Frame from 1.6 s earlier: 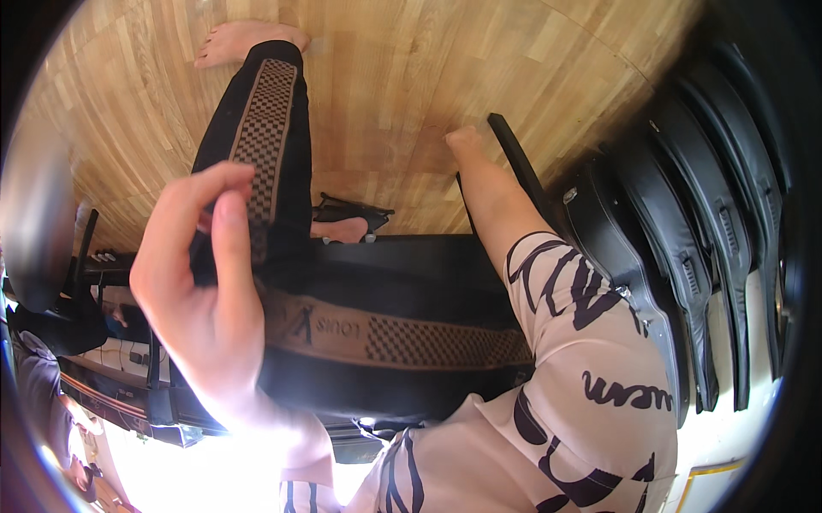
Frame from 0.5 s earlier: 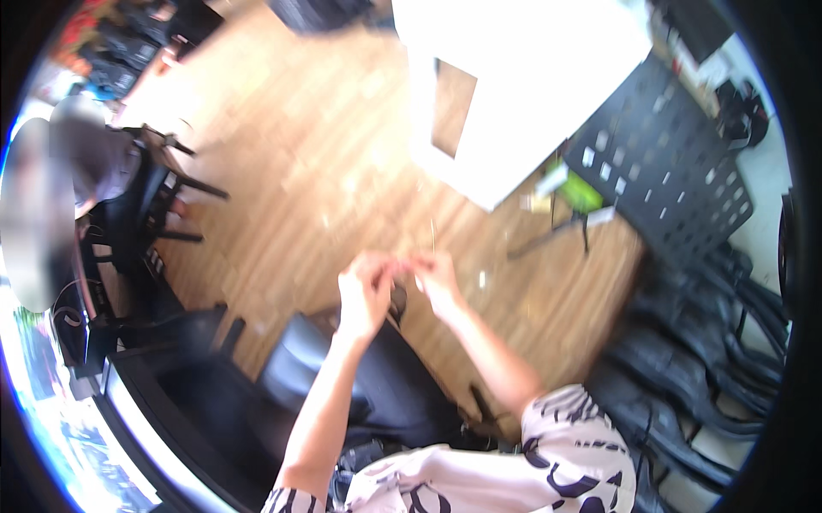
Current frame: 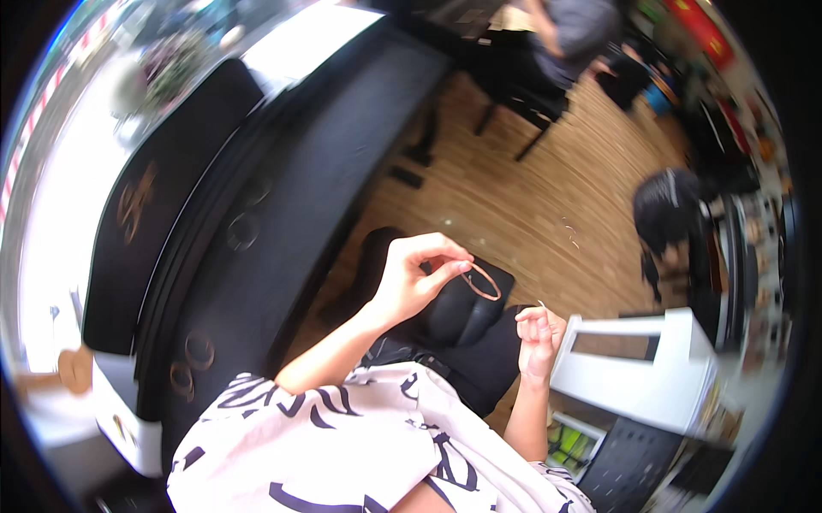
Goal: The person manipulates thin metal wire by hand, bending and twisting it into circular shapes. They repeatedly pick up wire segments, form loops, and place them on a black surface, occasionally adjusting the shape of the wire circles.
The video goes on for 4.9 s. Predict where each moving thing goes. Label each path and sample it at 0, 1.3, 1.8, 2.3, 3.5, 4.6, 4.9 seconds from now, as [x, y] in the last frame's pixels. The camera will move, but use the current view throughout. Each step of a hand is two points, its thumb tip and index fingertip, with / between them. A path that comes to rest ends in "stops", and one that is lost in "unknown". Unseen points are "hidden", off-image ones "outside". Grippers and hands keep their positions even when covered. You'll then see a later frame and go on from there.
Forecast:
thin silver wire coil: [545, 310] [425, 323] [401, 302] [407, 249] [380, 340] [375, 319] [379, 309]
copper wire coil: [482, 281] [218, 287] [218, 287] [218, 287] [218, 287] hidden hidden
left hand: [466, 263]/[467, 258] [318, 302]/[310, 290] [368, 274]/[371, 268] [372, 249]/[369, 245] [363, 337]/[360, 328] [399, 343]/[354, 308] [387, 331]/[385, 329]
right hand: [545, 313]/[520, 316] [460, 297]/[455, 336] [430, 270]/[446, 306] [422, 220]/[445, 248] [378, 330]/[415, 333] [370, 300]/[405, 309] [384, 296]/[413, 300]

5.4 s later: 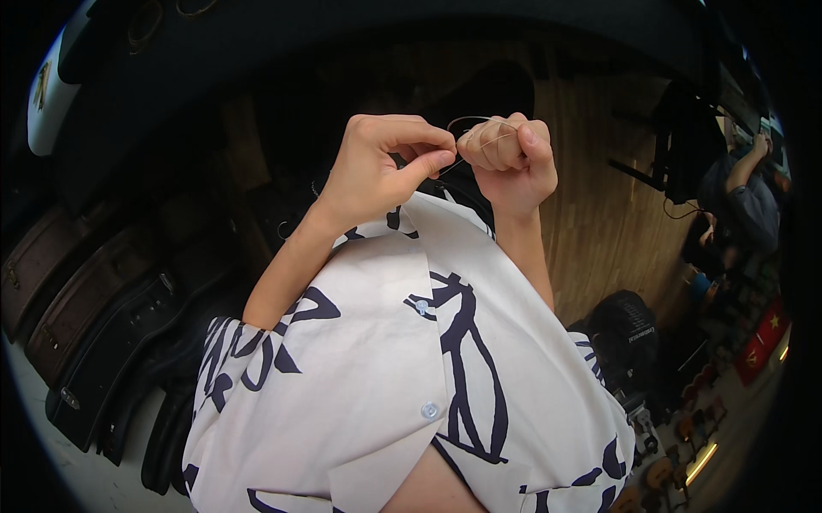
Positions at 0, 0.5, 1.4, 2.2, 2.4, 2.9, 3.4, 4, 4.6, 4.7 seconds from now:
thin silver wire coil: [475, 139] [469, 120] [428, 132] [431, 135] [431, 124] [409, 131] [423, 128] [425, 127] [415, 135] [419, 134]
left hand: [446, 162]/[449, 154] [394, 125]/[378, 138] [414, 120]/[415, 128] [354, 94]/[373, 93] [379, 109]/[387, 105] [375, 105]/[384, 96] [378, 110]/[388, 116] [388, 116]/[396, 115] [389, 119]/[404, 115] [393, 121]/[408, 120]
right hand: [525, 128]/[524, 166] [511, 110]/[514, 157] [458, 114]/[446, 130] [456, 108]/[452, 116] [460, 100]/[453, 109] [436, 116]/[439, 125] [449, 106]/[453, 119] [449, 104]/[449, 116] [434, 116]/[440, 129] [437, 113]/[443, 126]

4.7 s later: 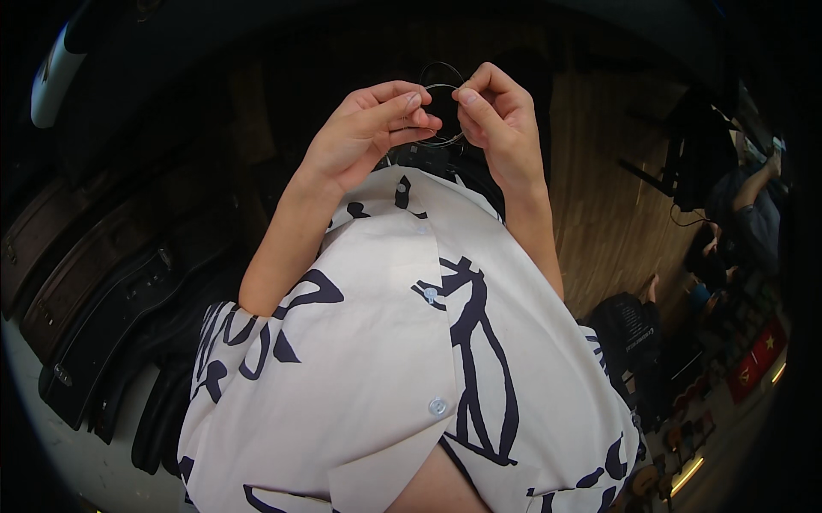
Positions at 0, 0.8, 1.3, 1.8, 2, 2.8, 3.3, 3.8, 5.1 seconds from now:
thin silver wire coil: [439, 110] [453, 93] [448, 91] [429, 84] [417, 85] [425, 79] [413, 119] [416, 117] [417, 105]
left hand: [413, 94]/[428, 96] [425, 108]/[431, 92] [422, 110]/[428, 94] [390, 106]/[398, 94] [372, 87]/[378, 73] [400, 93]/[411, 83] [399, 105]/[404, 99] [393, 98]/[402, 91] [404, 98]/[411, 78]
right hand: [460, 90]/[465, 104] [477, 80]/[482, 94] [471, 80]/[476, 94] [457, 68]/[455, 75] [450, 68]/[445, 75] [458, 71]/[459, 85] [431, 112]/[424, 106] [425, 109]/[426, 111] [434, 87]/[441, 100]

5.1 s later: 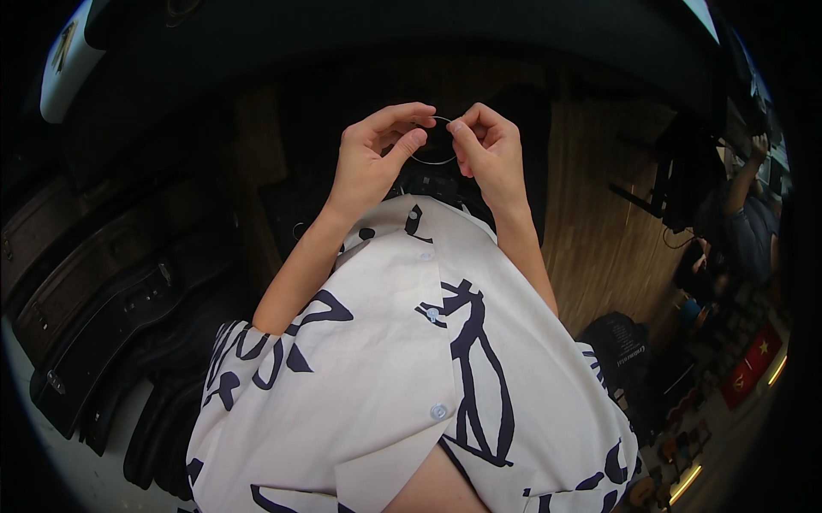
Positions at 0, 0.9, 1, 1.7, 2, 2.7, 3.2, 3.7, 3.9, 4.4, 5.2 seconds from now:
thin silver wire coil: [434, 140] [436, 163] [440, 175] [442, 168] [444, 144] [445, 153] [443, 164] [449, 174] [444, 161] [448, 152] [452, 154]
left hand: [424, 133]/[431, 114] [432, 155]/[435, 141] [434, 161]/[434, 144] [426, 146]/[428, 132] [431, 157]/[431, 141] [436, 141]/[428, 151] [416, 146]/[409, 152] [423, 137]/[429, 143] [416, 128]/[418, 121] [431, 146]/[432, 133] [435, 142]/[432, 135]
right hand: [450, 123]/[456, 136] [449, 140]/[441, 144] [448, 151]/[437, 142] [443, 143]/[436, 141] [454, 123]/[444, 124] [457, 129]/[452, 121] [448, 141]/[445, 135] [446, 144]/[440, 138] [449, 133]/[445, 130] [457, 127]/[456, 132] [461, 124]/[456, 128]

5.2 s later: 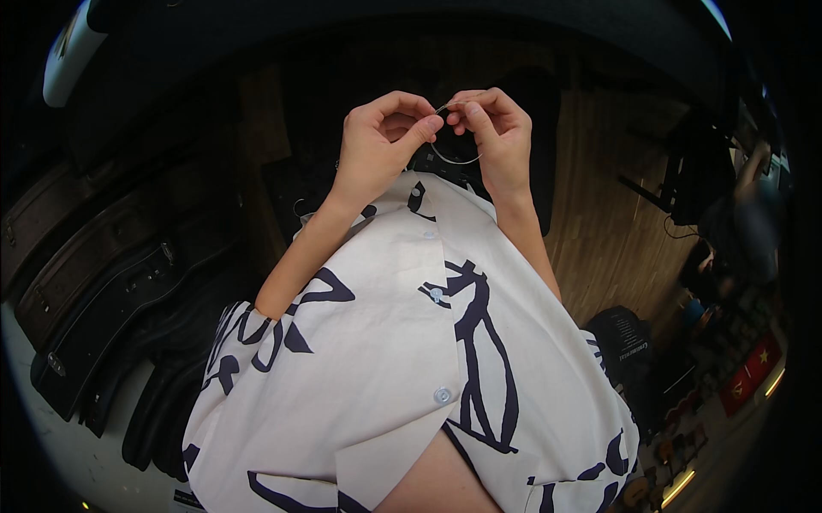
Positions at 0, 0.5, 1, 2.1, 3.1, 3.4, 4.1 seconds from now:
thin silver wire coil: [456, 133] [431, 118] outside outside hidden hidden outside
left hand: [438, 120]/[436, 114] [418, 108]/[416, 104] outside outside outside outside outside
right hand: [466, 103]/[460, 106] [453, 117]/[450, 114] outside outside outside outside outside

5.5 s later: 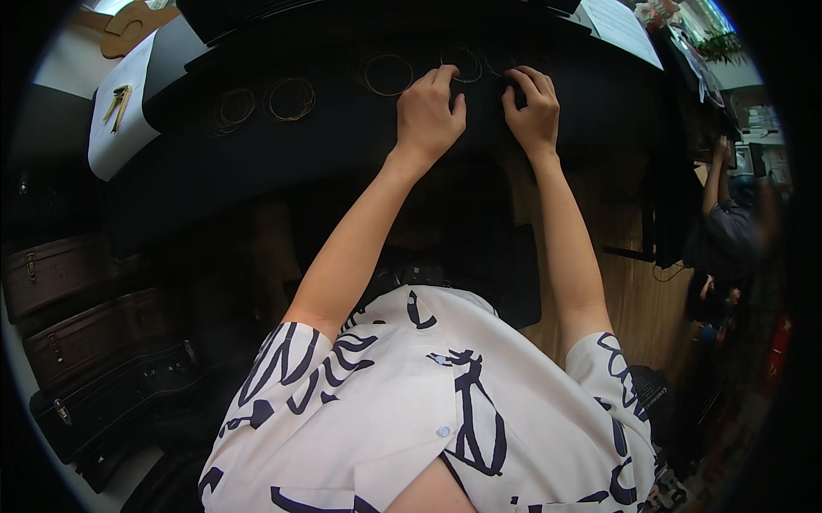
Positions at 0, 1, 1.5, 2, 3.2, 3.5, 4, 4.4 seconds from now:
thick bronze wire coil: [236, 108] [236, 108] [254, 103] hidden [362, 131] stops
left hand: [461, 94]/[458, 75] [246, 132]/[221, 119] [247, 126]/[248, 123] [226, 139]/[235, 143] [345, 113]/[347, 105] [350, 116]/[351, 109] stops
right hand: [513, 86]/[512, 73] [320, 130]/[304, 115] [333, 122]/[318, 106] [312, 136]/[295, 101] [372, 116]/[369, 121] [372, 117]/[370, 123] [373, 118]/[371, 122] [391, 123]/[374, 121]

